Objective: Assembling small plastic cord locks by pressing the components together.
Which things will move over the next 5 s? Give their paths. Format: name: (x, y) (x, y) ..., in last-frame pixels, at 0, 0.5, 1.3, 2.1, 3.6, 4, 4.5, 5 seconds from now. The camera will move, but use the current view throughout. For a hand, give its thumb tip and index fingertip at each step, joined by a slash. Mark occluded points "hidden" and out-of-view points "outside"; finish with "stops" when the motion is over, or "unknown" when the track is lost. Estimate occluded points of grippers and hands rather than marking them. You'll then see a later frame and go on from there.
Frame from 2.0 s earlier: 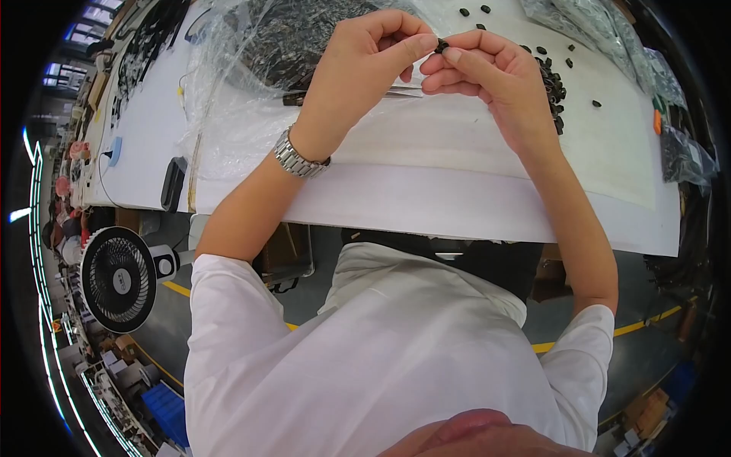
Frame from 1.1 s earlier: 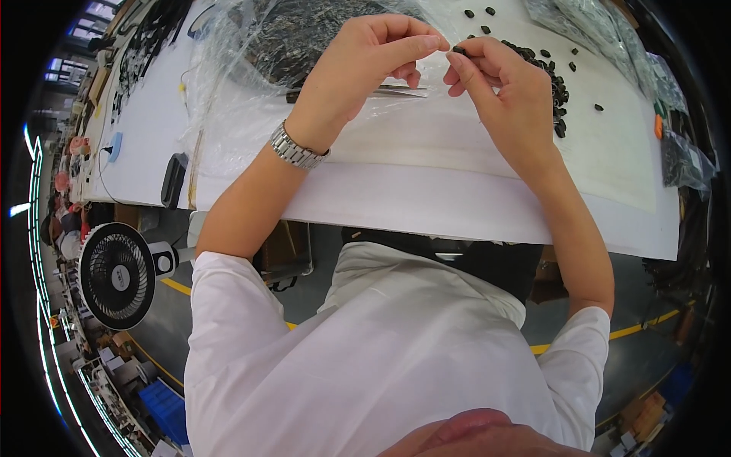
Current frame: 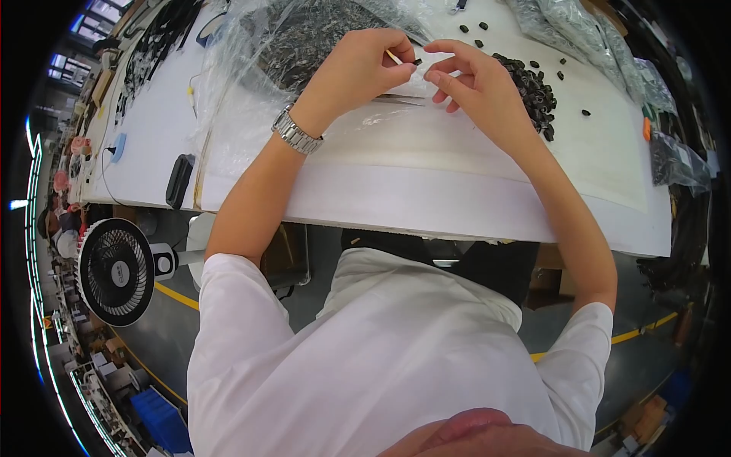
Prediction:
small black cord lock: (417, 62) (438, 64) (438, 82) (435, 83) (447, 73) (448, 84) (449, 84) (444, 70)
left hand: (411, 67)/(407, 59) (428, 62)/(436, 66) (440, 77)/(441, 81) (431, 82)/(432, 87) (438, 69)/(431, 68) (445, 80)/(442, 86) (451, 88)/(444, 90) (443, 76)/(433, 75)
right hand: (436, 75)/(431, 63) (448, 62)/(433, 55) (449, 72)/(441, 75) (440, 79)/(433, 80) (456, 69)/(443, 73) (453, 81)/(448, 81) (458, 86)/(455, 85) (451, 76)/(453, 73)

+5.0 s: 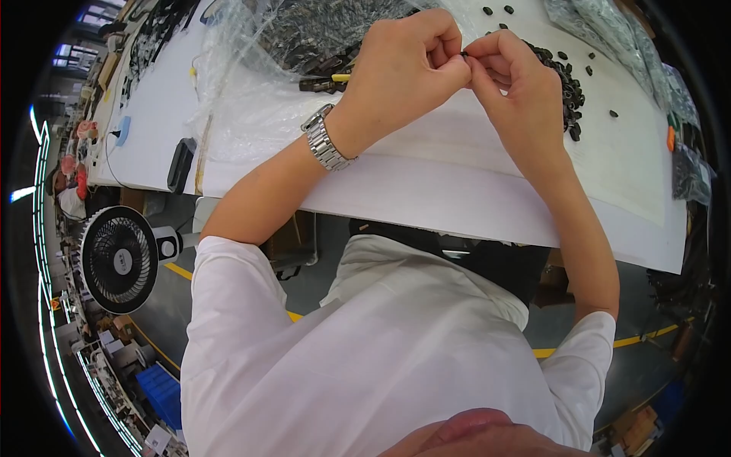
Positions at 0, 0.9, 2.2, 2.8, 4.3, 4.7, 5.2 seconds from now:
small black cord lock: (464, 55) (464, 42) (469, 45) (470, 50) (473, 47) (476, 55) (493, 53)
left hand: (462, 62)/(451, 60) (459, 50)/(456, 43) (460, 52)/(453, 51) (462, 37)/(462, 42) (463, 41)/(461, 46) (474, 48)/(468, 55) (487, 53)/(483, 61)
right hand: (471, 62)/(474, 59) (475, 52)/(470, 35) (478, 54)/(469, 50) (482, 48)/(462, 46) (488, 48)/(471, 47) (481, 54)/(474, 46) (497, 52)/(492, 43)

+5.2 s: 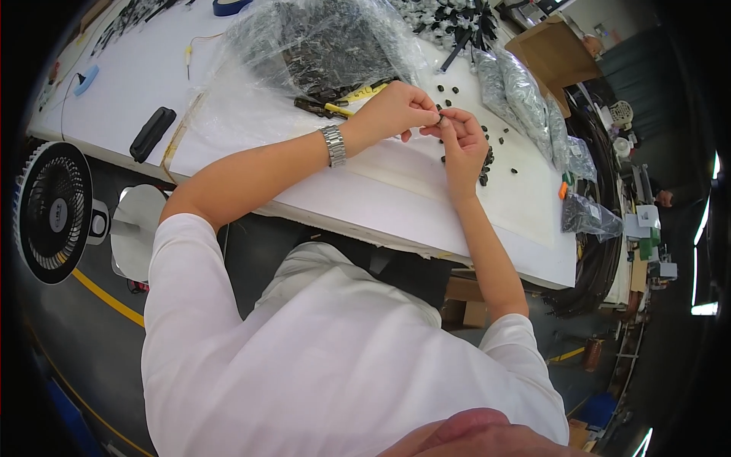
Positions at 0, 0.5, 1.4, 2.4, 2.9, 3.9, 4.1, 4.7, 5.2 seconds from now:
small black cord lock: hidden hidden hidden hidden hidden (420, 125) (423, 120) (421, 118) (407, 115)
left hand: (437, 118)/(431, 122) (433, 117)/(430, 114) (429, 114)/(427, 114) (342, 85)/(349, 81) (358, 84)/(355, 82) (418, 121)/(423, 113) (422, 122)/(427, 118) (416, 118)/(419, 116) (403, 117)/(402, 116)
right hand: (443, 118)/(441, 112) (440, 111)/(433, 106) (452, 112)/(443, 116) (427, 153)/(425, 147) (427, 145)/(420, 140) (431, 129)/(420, 130) (438, 126)/(427, 125) (427, 126)/(420, 123) (415, 126)/(414, 127)

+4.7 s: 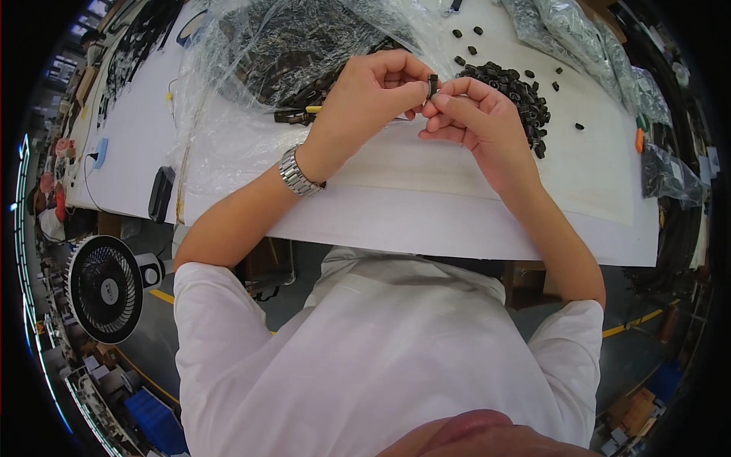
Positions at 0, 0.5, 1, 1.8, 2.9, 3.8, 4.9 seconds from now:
small black cord lock: (433, 86) (414, 87) (423, 92) (436, 100) (438, 128) (455, 101) (439, 86)
left hand: (426, 89)/(431, 84) (410, 91)/(408, 90) (415, 83)/(418, 82) (422, 96)/(427, 89) (439, 134)/(429, 129) (442, 91)/(459, 94) (429, 88)/(428, 88)
right hand: (444, 96)/(436, 93) (428, 99)/(428, 100) (432, 79)/(429, 88) (447, 99)/(438, 103) (445, 128)/(445, 129) (464, 96)/(460, 85) (447, 97)/(436, 86)

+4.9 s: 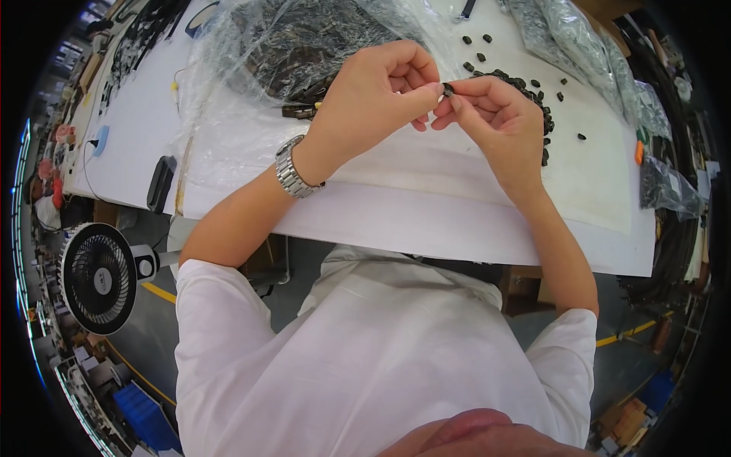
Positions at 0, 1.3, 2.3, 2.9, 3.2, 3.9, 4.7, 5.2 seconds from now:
left hand: (439, 90)/(438, 90) (438, 89)/(434, 88) (446, 85)/(443, 86) (440, 92)/(440, 88) (443, 92)/(443, 84) (448, 91)/(446, 83) (379, 58)/(375, 48) (437, 98)/(439, 94)
right hand: (456, 100)/(445, 88) (456, 92)/(448, 83) (461, 90)/(445, 91) (466, 92)/(446, 101) (469, 87)/(448, 97) (466, 80)/(449, 84) (445, 116)/(448, 111) (459, 93)/(452, 95)

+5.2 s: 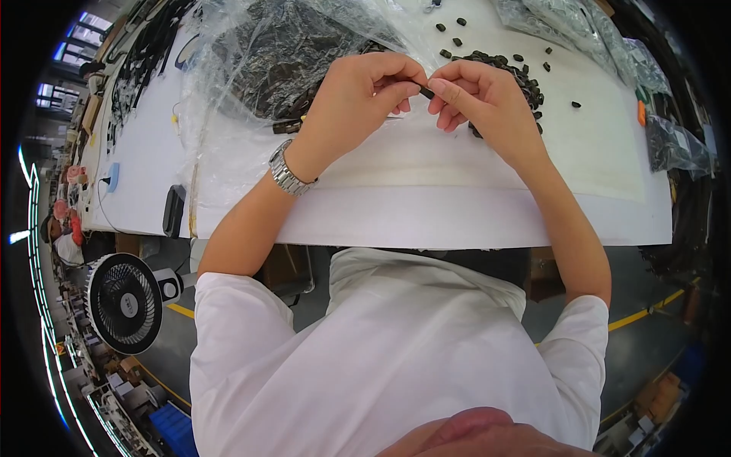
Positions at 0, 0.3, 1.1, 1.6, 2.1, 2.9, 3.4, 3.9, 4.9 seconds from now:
left hand: (417, 92)/(419, 87) (415, 87)/(421, 81) (421, 90)/(431, 74) (418, 92)/(431, 82) (418, 96)/(420, 82) (428, 105)/(431, 94) (415, 104)/(417, 98) (423, 109)/(423, 100) (424, 110)/(423, 109)
right hand: (436, 83)/(433, 86) (439, 90)/(426, 99) (443, 89)/(435, 97) (432, 96)/(426, 103) (432, 95)/(435, 104) (444, 93)/(436, 97) (433, 101)/(429, 100) (438, 100)/(430, 102) (431, 108)/(434, 102)

